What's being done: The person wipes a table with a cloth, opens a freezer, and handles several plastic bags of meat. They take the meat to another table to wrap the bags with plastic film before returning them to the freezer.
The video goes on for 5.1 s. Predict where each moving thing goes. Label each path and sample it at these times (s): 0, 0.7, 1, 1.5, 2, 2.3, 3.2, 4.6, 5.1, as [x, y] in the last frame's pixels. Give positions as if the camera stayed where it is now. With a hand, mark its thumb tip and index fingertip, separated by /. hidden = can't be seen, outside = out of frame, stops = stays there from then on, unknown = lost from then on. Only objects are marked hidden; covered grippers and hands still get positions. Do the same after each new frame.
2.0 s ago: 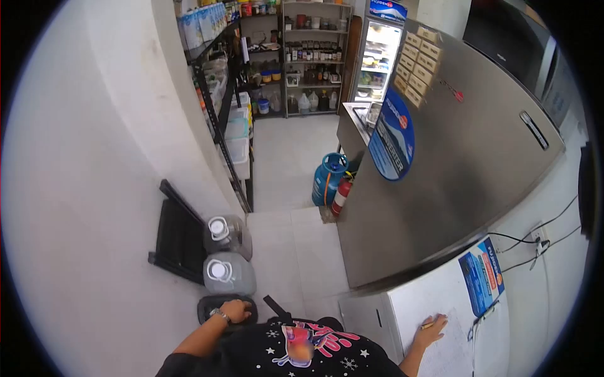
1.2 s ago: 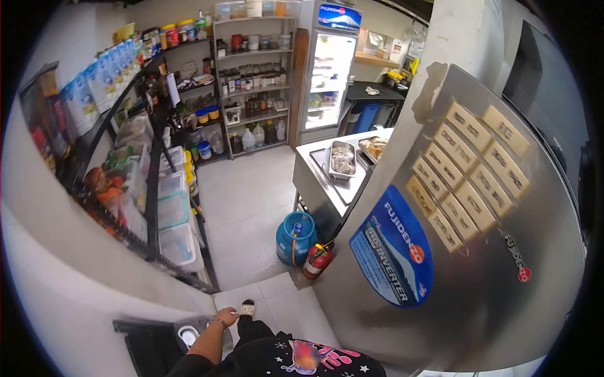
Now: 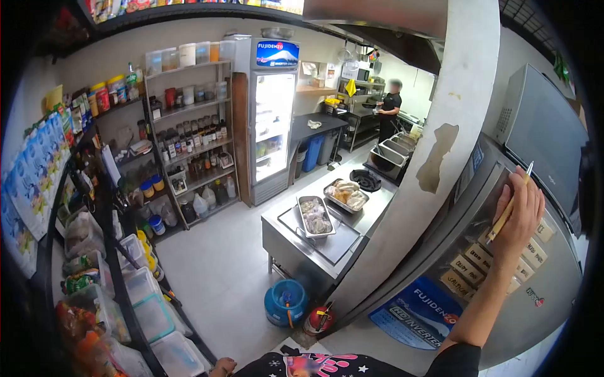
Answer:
wooden pen with silver tip: [507, 209] [507, 178] [508, 173] [507, 178] hidden hidden [283, 246] [267, 147] [311, 132]
left hand: [238, 366]/[235, 364] [226, 330]/[224, 327] [225, 342]/[224, 339] [213, 340]/[212, 337] [226, 340]/[224, 337] [232, 338]/[230, 336] [209, 208]/[215, 205] [251, 142]/[250, 143] [288, 139]/[288, 140]
right hand: [514, 187]/[516, 178] [503, 161]/[517, 162] [503, 160]/[515, 162] [503, 160]/[516, 164] [506, 176]/[513, 177] [517, 181]/[522, 180] [290, 233]/[297, 230] [274, 144]/[277, 145] [314, 130]/[315, 131]

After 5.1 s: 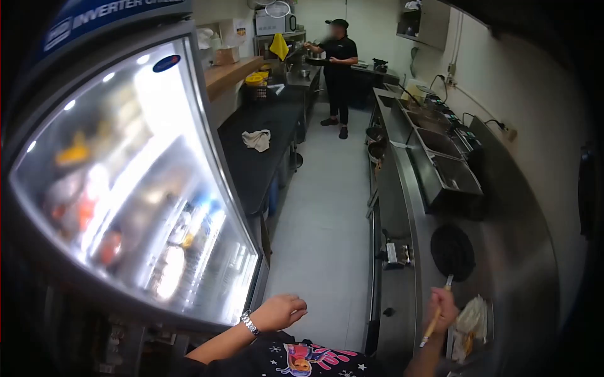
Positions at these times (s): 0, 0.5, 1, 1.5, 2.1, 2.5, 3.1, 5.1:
wooden pen with silver tip: [434, 319] [352, 204] [368, 152] [345, 127] [307, 104] [291, 98] [331, 101] hidden
off-white wiping cloth: [256, 139] [256, 139] [256, 139] [256, 139] [252, 135] [263, 100] [322, 92] [294, 100]
left hand: [303, 313]/[302, 310] [343, 221]/[348, 224] [346, 144]/[353, 139] [294, 138]/[291, 135] [260, 138]/[261, 137] [261, 102]/[262, 101] [326, 100]/[326, 97] [294, 104]/[296, 104]
right hand: [434, 295]/[433, 291] [341, 196]/[337, 196] [361, 146]/[359, 150] [338, 126]/[337, 129] [303, 104]/[303, 107] [286, 97]/[284, 102] [319, 100]/[318, 99] [295, 105]/[292, 102]

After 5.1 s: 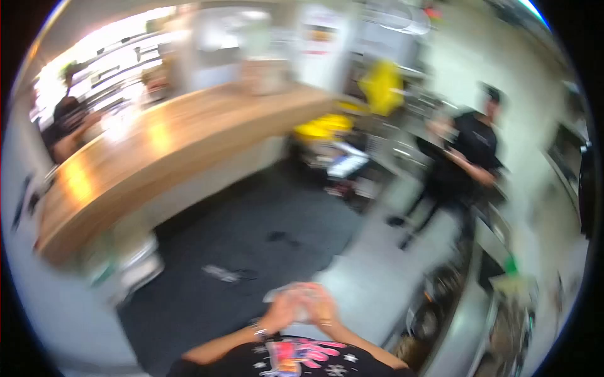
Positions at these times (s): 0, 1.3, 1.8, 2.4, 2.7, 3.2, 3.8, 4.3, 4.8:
wooden pen with silver tip: hidden [337, 316] [352, 313] [352, 307] [347, 303] [345, 299] [328, 290] [228, 343] hidden
off-white wiping cloth: [298, 300] [311, 309] [324, 313] [321, 311] [306, 297] [198, 266] stops
left hand: [300, 300]/[308, 296] [311, 298]/[306, 278] [325, 309]/[327, 299] [322, 310]/[324, 299] [296, 297]/[299, 293] [205, 282]/[205, 280] [239, 319]/[242, 318] outside outside
right hand: [297, 304]/[299, 291] [322, 308]/[328, 295] [341, 300]/[346, 294] [339, 297]/[343, 292] [341, 301]/[343, 295] [332, 291]/[333, 284] [311, 288]/[310, 285] [215, 350]/[211, 346] unknown

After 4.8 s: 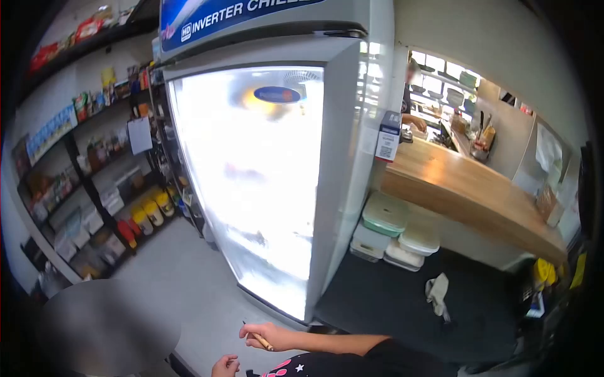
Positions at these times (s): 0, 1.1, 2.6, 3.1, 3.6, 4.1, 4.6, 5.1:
wooden pen with silver tip: [261, 339] [208, 256] outside outside [508, 348] [497, 353] [495, 369] [490, 373]
off-white wiping cloth: [437, 292] [437, 292] [434, 291] [424, 289] [494, 302] [479, 357] [472, 373] [465, 375]
left hand: [235, 361]/[235, 356] [200, 282]/[205, 280] [440, 304]/[445, 287] [430, 291]/[426, 280] [494, 310]/[499, 294] [491, 346]/[498, 335] [488, 357]/[483, 357] [479, 356]/[482, 349]
right hand: [247, 340]/[245, 334] [199, 254]/[201, 250] [499, 373]/[498, 374] [506, 371]/[506, 371] [509, 340]/[508, 338] [493, 344]/[497, 340] [495, 360]/[494, 360] [492, 365]/[495, 364]

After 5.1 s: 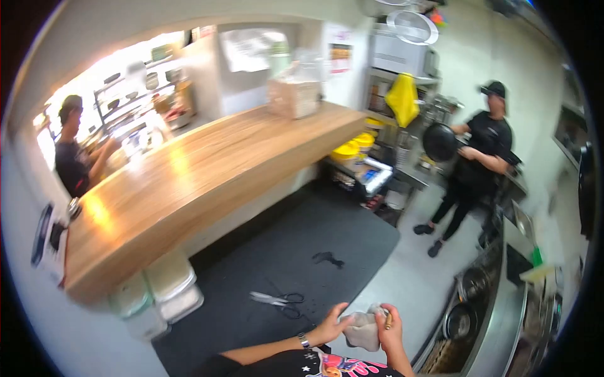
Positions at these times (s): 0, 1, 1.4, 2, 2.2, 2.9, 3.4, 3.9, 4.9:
wooden pen with silver tip: [388, 320] [360, 309] [368, 312] [459, 350] [471, 375] hidden hidden hidden hidden
off-white wiping cloth: [363, 330] [332, 310] [337, 302] [244, 327] stops
left hand: [350, 320]/[347, 305] [326, 296]/[322, 296] [338, 302]/[329, 297] [250, 325]/[241, 313] [272, 301]/[271, 286] [378, 364]/[384, 364] unknown
right hand: [379, 313]/[383, 305] [347, 306]/[347, 302] [357, 306]/[351, 300] [463, 332]/[457, 327] [480, 356]/[478, 349] unknown

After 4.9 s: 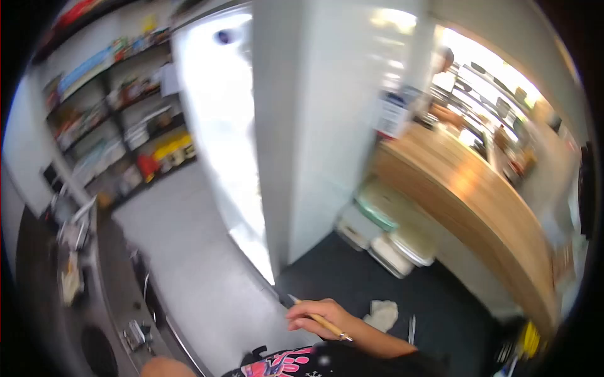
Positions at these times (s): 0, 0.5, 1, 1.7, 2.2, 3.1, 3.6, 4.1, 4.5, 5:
wooden pen with silver tip: [188, 240] [173, 200] [155, 132] [95, 149] [70, 168] [37, 180] [24, 182] [19, 186] [21, 183] [17, 172]

